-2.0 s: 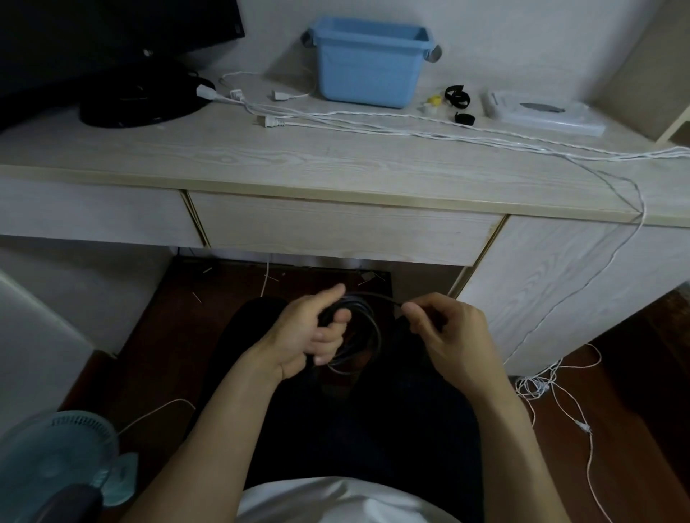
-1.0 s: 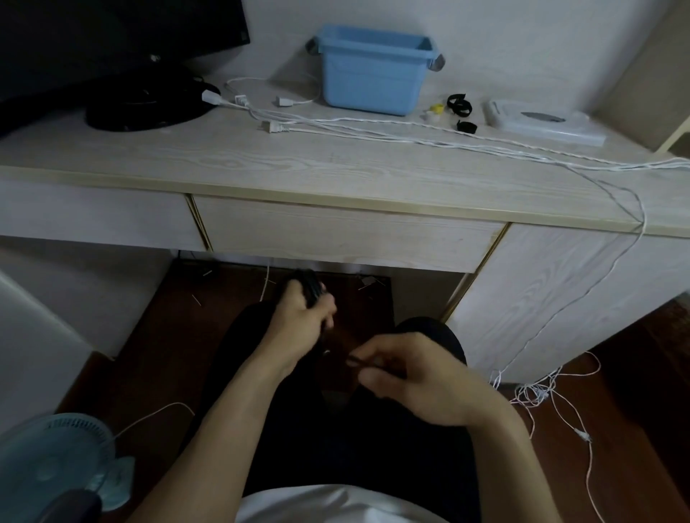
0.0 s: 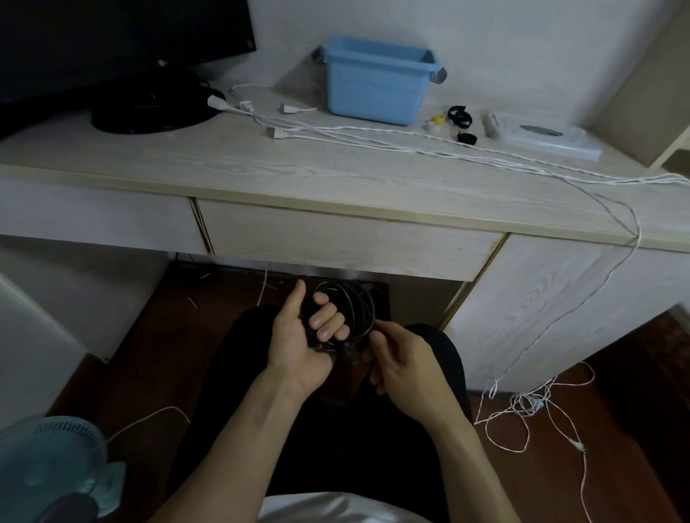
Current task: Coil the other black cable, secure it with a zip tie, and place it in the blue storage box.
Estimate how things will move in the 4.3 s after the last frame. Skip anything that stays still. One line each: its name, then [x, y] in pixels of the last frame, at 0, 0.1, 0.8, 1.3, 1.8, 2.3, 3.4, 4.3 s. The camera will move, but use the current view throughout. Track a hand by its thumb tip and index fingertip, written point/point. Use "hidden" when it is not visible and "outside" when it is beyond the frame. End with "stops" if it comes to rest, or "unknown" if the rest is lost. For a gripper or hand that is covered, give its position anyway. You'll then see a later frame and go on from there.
black USB cable: [345, 311] [348, 311] [351, 316] [338, 316] [374, 342] [377, 334] [403, 253] [424, 194]
left hand: [308, 278]/[323, 301] [321, 287]/[324, 297] [351, 300]/[347, 292] [335, 277]/[346, 297] [407, 348]/[401, 330] [384, 336]/[378, 345] [405, 246]/[403, 248] [430, 177]/[431, 192]
right hand: [373, 330]/[360, 323] [373, 329]/[372, 313] [370, 332]/[364, 321] [353, 326]/[359, 347] [390, 314]/[385, 363] [378, 345]/[365, 298] [409, 216]/[407, 201] [422, 185]/[428, 187]

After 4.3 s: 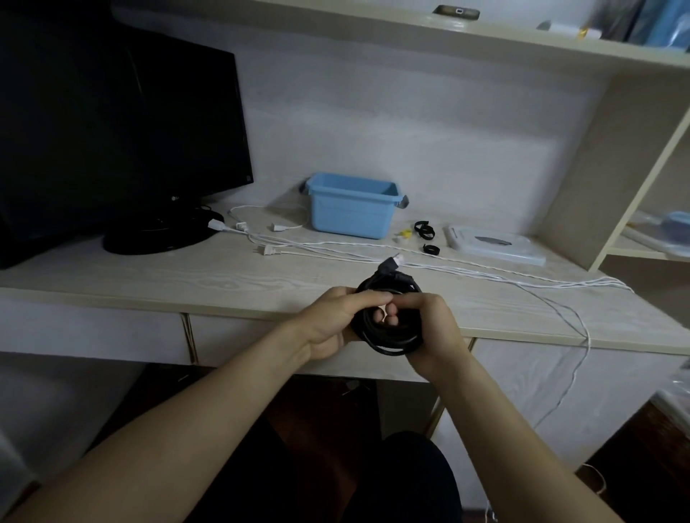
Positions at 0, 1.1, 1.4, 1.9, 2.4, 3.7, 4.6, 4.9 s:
black USB cable: [388, 315] [385, 288] [375, 306] [392, 274] [367, 224] [353, 222] [357, 225] [362, 227]
black strap tie: [431, 249] [431, 249] [431, 249] [431, 249] [429, 249] [393, 260] [379, 253] [381, 245]
left hand: [392, 300]/[394, 313] [399, 284]/[407, 278] [386, 288]/[393, 290] [391, 248]/[389, 259] [360, 204]/[358, 228] [368, 229]/[359, 229] [372, 228]/[366, 225] [372, 231]/[373, 236]
right hand: [387, 307]/[390, 311] [398, 243]/[388, 268] [381, 258]/[380, 281] [397, 231]/[386, 248] [431, 244]/[428, 243] [374, 234]/[365, 239] [373, 230]/[363, 233] [374, 231]/[369, 238]

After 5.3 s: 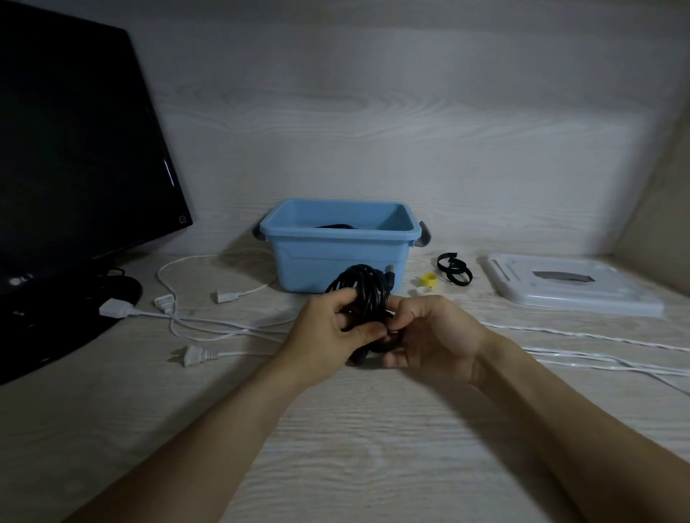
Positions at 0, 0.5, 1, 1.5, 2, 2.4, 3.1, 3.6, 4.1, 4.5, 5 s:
black USB cable: [364, 302] [356, 293] [357, 294] [376, 331] [385, 326] [401, 340] [406, 347] [412, 349] [417, 348] [419, 346] [380, 317]
black strap tie: [386, 341] [375, 332] [379, 320] [382, 308] [405, 273] [418, 275] [406, 303] [412, 294] [409, 310] [420, 323] [393, 285]
left hand: [382, 327]/[382, 297] [364, 297]/[369, 311] [346, 304]/[370, 316] [386, 343]/[387, 344] [400, 326]/[389, 294] [405, 320]/[404, 288] [403, 341]/[399, 309] [410, 347]/[405, 322] [413, 348]/[419, 304] [414, 337]/[411, 311] [372, 288]/[362, 273]
right hand: [391, 331]/[348, 317] [378, 315]/[364, 316] [406, 332]/[359, 314] [371, 329]/[380, 325] [387, 284]/[393, 289] [407, 267]/[415, 274] [391, 293]/[398, 311] [396, 288]/[416, 304] [403, 313]/[413, 321] [396, 295]/[405, 298] [401, 270]/[412, 272]

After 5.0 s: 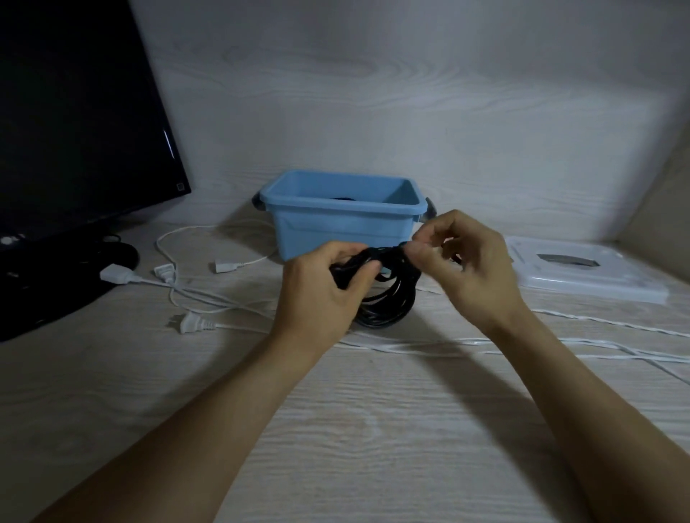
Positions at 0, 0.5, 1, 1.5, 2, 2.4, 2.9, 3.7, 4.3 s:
black USB cable: [382, 289] [381, 294] [391, 314] [395, 322] [402, 325] [399, 329] [401, 330] [402, 317] [341, 140]
black strap tie: [397, 257] [379, 254] [387, 278] [390, 277] [397, 263] [388, 272] [396, 285] [406, 280] [334, 111]
left hand: [375, 260]/[365, 244] [366, 261]/[365, 254] [378, 273]/[383, 277] [375, 278]/[386, 276] [389, 285]/[392, 282] [392, 293]/[391, 282] [400, 297]/[394, 260] [410, 288]/[393, 273] [323, 119]/[321, 107]
right hand: [406, 242]/[417, 244] [372, 283]/[387, 249] [393, 283]/[394, 290] [389, 280]/[386, 278] [391, 270]/[400, 274] [386, 270]/[390, 270] [392, 266]/[396, 294] [416, 245]/[421, 234] [430, 247]/[437, 244]

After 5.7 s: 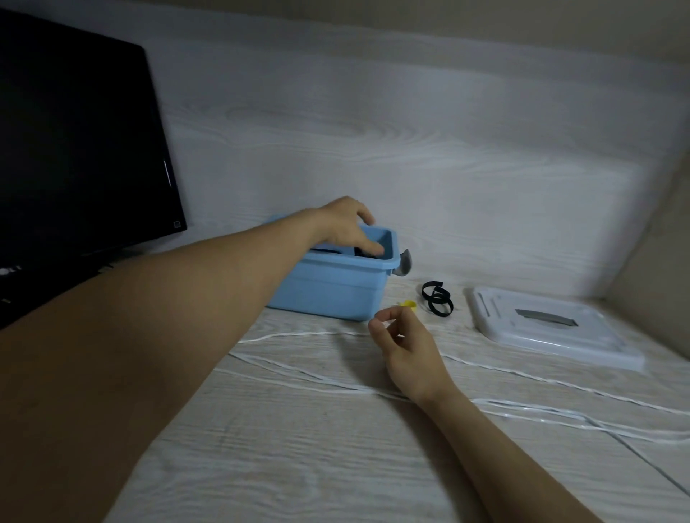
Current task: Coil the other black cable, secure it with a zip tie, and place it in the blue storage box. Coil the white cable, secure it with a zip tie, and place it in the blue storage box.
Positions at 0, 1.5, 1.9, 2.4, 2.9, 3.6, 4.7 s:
white USB extension cable: [517, 410] [517, 410] [517, 410] [517, 410] [517, 410] [517, 410] outside
white power cord with plug: [350, 386] [314, 354] [323, 359] [494, 419] [499, 383] [415, 358] [407, 385]
left hand: [380, 249]/[370, 223] [229, 329]/[234, 337] [140, 317]/[139, 336] [206, 353]/[182, 374] [191, 321]/[212, 322] [192, 301]/[193, 297] [215, 375]/[187, 388]
right hand: [374, 319]/[376, 320] [355, 383]/[367, 387] [447, 427]/[473, 440] outside outside [597, 486]/[593, 453] [687, 463]/[658, 495]

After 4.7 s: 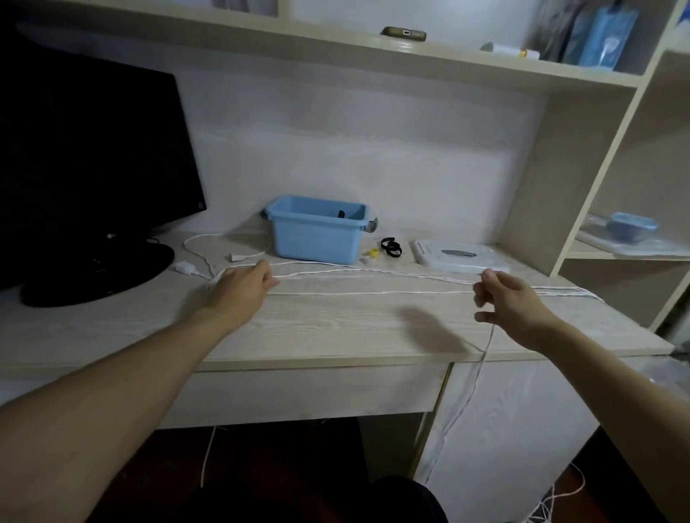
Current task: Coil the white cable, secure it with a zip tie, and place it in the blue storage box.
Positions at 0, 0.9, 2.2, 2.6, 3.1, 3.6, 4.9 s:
white USB extension cable: [491, 307] [382, 276] [380, 452] [346, 457] [314, 509] [338, 473] [314, 464]
white power cord with plug: [377, 274] [372, 290] stops
left hand: [276, 277]/[262, 283] [196, 237]/[175, 254] [355, 475]/[350, 502] [338, 457]/[318, 480] [277, 444]/[294, 435] [326, 466]/[332, 489] [268, 446]/[278, 464]
right hand: [482, 270]/[474, 284] [487, 284]/[479, 305] [399, 422]/[386, 419] [356, 466]/[353, 460] outside [320, 480]/[344, 467] [364, 479]/outside

